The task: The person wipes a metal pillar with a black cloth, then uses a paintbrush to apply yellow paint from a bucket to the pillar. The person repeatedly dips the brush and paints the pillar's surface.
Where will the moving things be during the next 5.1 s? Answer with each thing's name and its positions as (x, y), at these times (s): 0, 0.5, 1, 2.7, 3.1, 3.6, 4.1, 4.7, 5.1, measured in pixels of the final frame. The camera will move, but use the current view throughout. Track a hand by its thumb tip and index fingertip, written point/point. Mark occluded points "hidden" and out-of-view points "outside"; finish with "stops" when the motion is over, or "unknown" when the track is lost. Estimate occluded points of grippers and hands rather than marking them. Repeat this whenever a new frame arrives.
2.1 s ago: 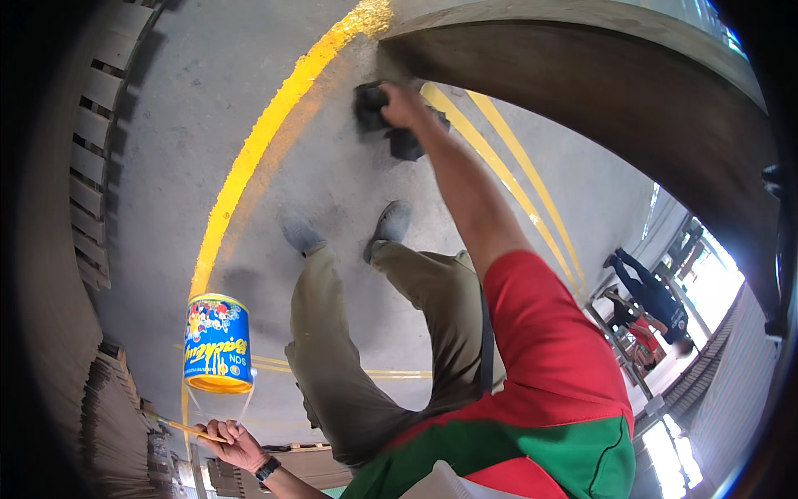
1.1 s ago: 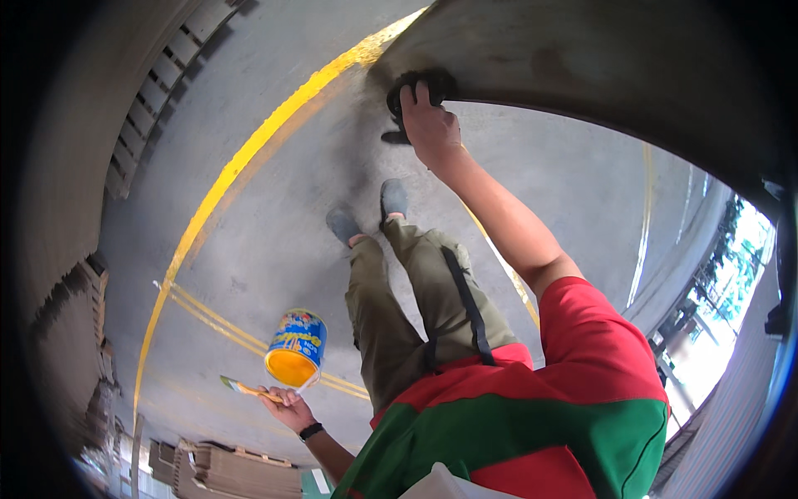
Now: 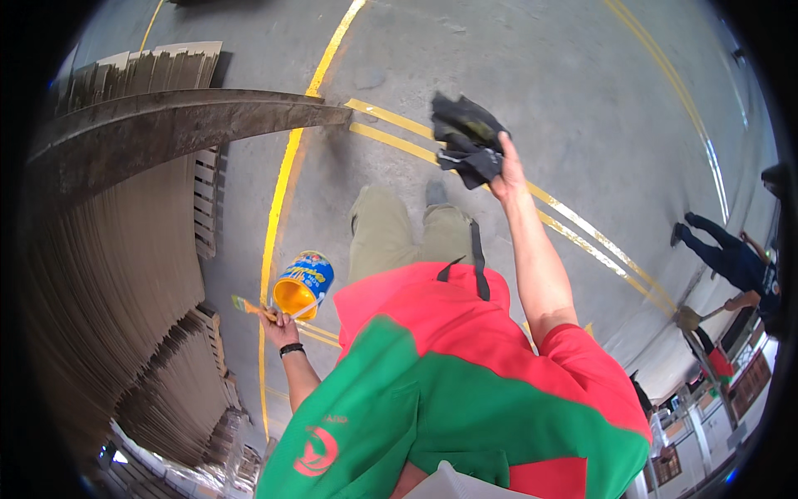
black cloth: (470, 140) (445, 23) (192, 120) (182, 164) (190, 184) (288, 136) (292, 128) (279, 168) (337, 146)
blue bucket of yellow paint: (303, 286) (353, 242) (325, 232) (497, 105) (506, 117) (500, 127) (506, 146) (531, 140) (543, 141)
wooden-handled paintbrush: (253, 309) (310, 273) (304, 293) (548, 161) (545, 165) (553, 183) (549, 191) (573, 193) (583, 190)
left hand: (257, 312)/(261, 304) (308, 274)/(314, 268) (314, 292)/(315, 280) (548, 146)/(536, 145) (547, 149)/(537, 151) (556, 165)/(546, 167) (552, 182)/(546, 184) (574, 188)/(569, 187) (583, 187)/(577, 186)
right hand: (499, 132)/(483, 129) (463, 8)/(455, 11) (198, 106)/(188, 105) (170, 172)/(154, 197) (154, 226)/(135, 259) (277, 143)/(262, 159) (287, 124)/(272, 141) (277, 174)/(259, 186) (332, 145)/(320, 156)

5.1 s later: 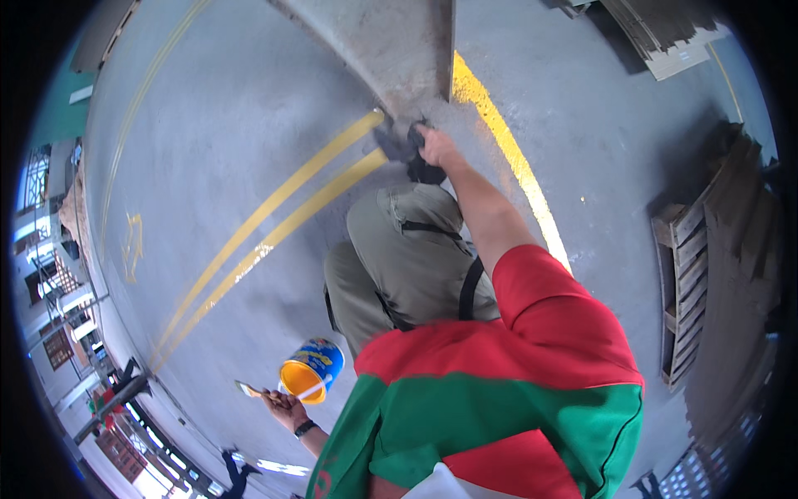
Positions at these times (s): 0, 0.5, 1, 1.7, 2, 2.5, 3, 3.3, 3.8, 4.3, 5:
black cloth: (409, 150) (397, 132) (409, 124) (426, 142) (454, 141) (470, 139) (443, 57) hidden hidden (440, 89) (415, 71)
blue bucket of yellow paint: (312, 371) (315, 362) (307, 358) (315, 367) (314, 361) (325, 375) (338, 363) (336, 337) (338, 353) (337, 364) (339, 376)
wooden-handled paintbrush: (258, 394) (261, 388) (261, 387) (265, 393) (268, 390) (288, 391) (297, 384) (278, 359) (297, 368) (294, 387) (296, 403)
left hand: (260, 396)/(263, 389) (263, 390)/(265, 385) (264, 389)/(267, 384) (269, 396)/(272, 390) (273, 395)/(276, 389) (299, 397)/(302, 388) (304, 386)/(310, 377) (306, 372)/(308, 362) (306, 376)/(308, 367) (298, 387)/(299, 379) (299, 403)/(301, 396)
right hand: (414, 145)/(411, 120) (384, 122)/(384, 91) (400, 123)/(406, 96) (416, 122)/(413, 116) (446, 107)/(444, 96) (467, 86)/(449, 74) outside unknown

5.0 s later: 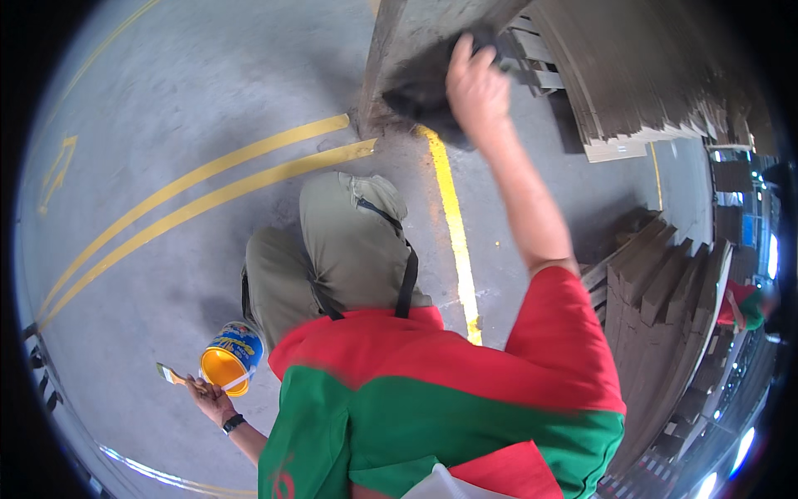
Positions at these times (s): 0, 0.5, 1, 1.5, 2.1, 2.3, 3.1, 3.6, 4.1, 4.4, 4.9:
black cloth: (434, 90) (395, 159) (391, 170) (384, 171) (385, 171) (384, 172) (470, 135) (444, 148) (485, 172) (561, 108) hidden
right hand: (466, 67)/(472, 40) (410, 138)/(411, 119) (407, 147)/(410, 132) (399, 139)/(403, 137) (401, 146)/(403, 132) (395, 152)/(398, 134) (473, 128)/(474, 119) (459, 155)/(445, 141) (493, 165)/(495, 149) (583, 115)/(614, 101) unknown

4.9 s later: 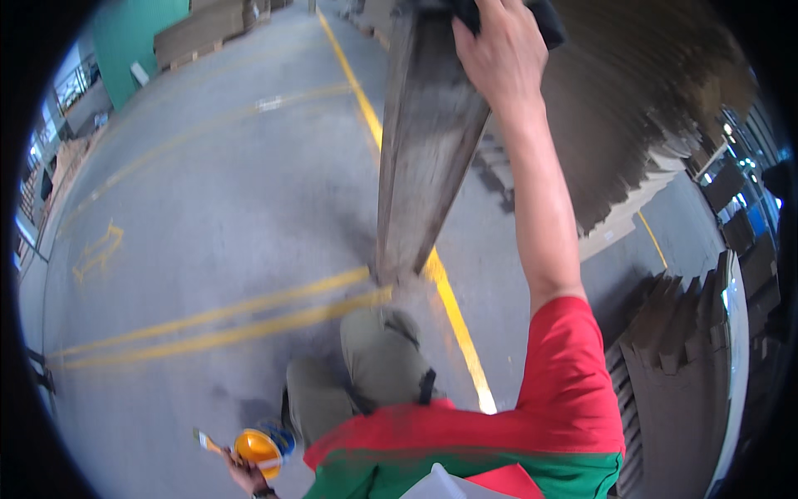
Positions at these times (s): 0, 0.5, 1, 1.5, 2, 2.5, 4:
black cloth: (499, 17) (408, 307) (434, 226) (452, 296) (444, 199) (476, 363) (536, 334)
blue bucket of yellow paint: (263, 449) (272, 471) (267, 461) (269, 459) (264, 457) (265, 454) (305, 397)
wooden-handled paintbrush: (217, 449) (214, 466) (214, 464) (218, 462) (213, 461) (211, 446) (234, 333)
left hand: (222, 451)/(225, 446) (219, 470)/(222, 466) (220, 468)/(223, 463) (223, 467)/(227, 461) (218, 467)/(221, 461) (218, 453)/(222, 447) (239, 377)/(261, 370)
right hand: (466, 22)/outside (413, 299)/(408, 284) (445, 221)/(452, 190) (457, 283)/(445, 262) (455, 224)/(437, 205) (487, 356)/(482, 336) (383, 410)/(380, 401)

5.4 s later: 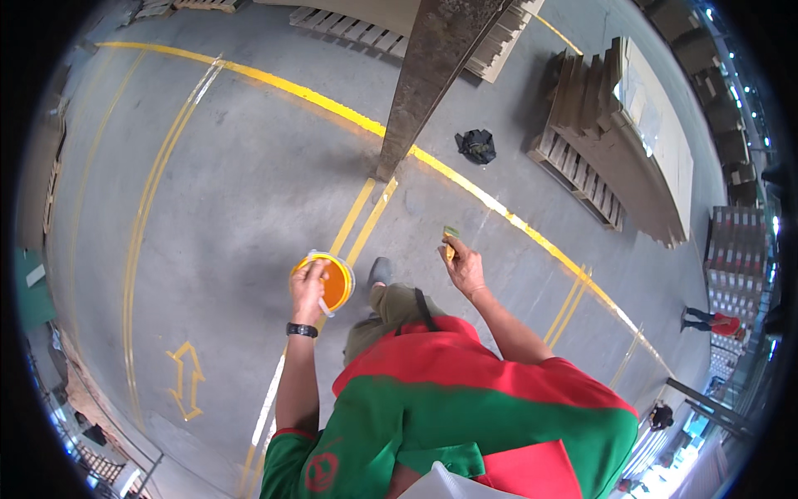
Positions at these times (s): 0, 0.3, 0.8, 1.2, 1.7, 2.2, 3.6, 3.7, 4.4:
blue bucket of yellow paint: (325, 282) (277, 236) (272, 158) (298, 153) (335, 168) (349, 173) (348, 170) (348, 170) (341, 165)
wooden-handled paintbrush: (449, 245) (439, 236) (355, 251) (313, 225) (346, 222) (374, 192) (355, 168) stops
left hand: (319, 260)/(328, 263) (253, 210)/(270, 214) (279, 140)/(283, 145) (307, 134)/(305, 142) (344, 155)/(345, 156) (360, 161)/(364, 155) (344, 156)/(343, 160) (345, 155)/(343, 159) (347, 143)/(347, 149)
right hand: (442, 250)/(446, 241) (432, 239)/(438, 233) (361, 255)/(359, 256) (311, 229)/(316, 229) (347, 223)/(349, 224) (373, 194)/(376, 194) (354, 166)/(358, 167) stops

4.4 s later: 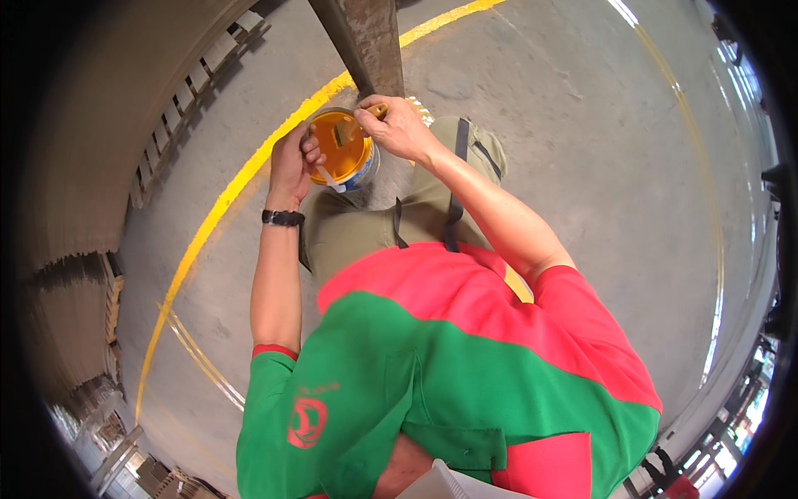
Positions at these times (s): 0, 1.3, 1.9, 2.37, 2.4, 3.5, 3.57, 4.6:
blue bucket of yellow paint: (343, 152) (333, 138) (332, 141) (332, 143) (331, 144) (331, 147) (332, 148) (326, 138)
wooden-handled paintbrush: (358, 122) (363, 99) (367, 97) (375, 99) (371, 100) (380, 112) (380, 105) outside
left hand: (303, 123)/(316, 129) (263, 87)/(289, 83) (240, 77)/(274, 73) (217, 76)/(267, 59) (215, 79)/(264, 59) (190, 58)/(242, 42) (191, 56)/(243, 39) (193, 45)/(241, 23)
right hand: (359, 113)/(359, 114) (365, 105)/(369, 97) (373, 101)/(375, 86) (379, 110)/(382, 96) (378, 110)/(381, 97) (378, 121)/(385, 105) (379, 120)/(387, 104) outside

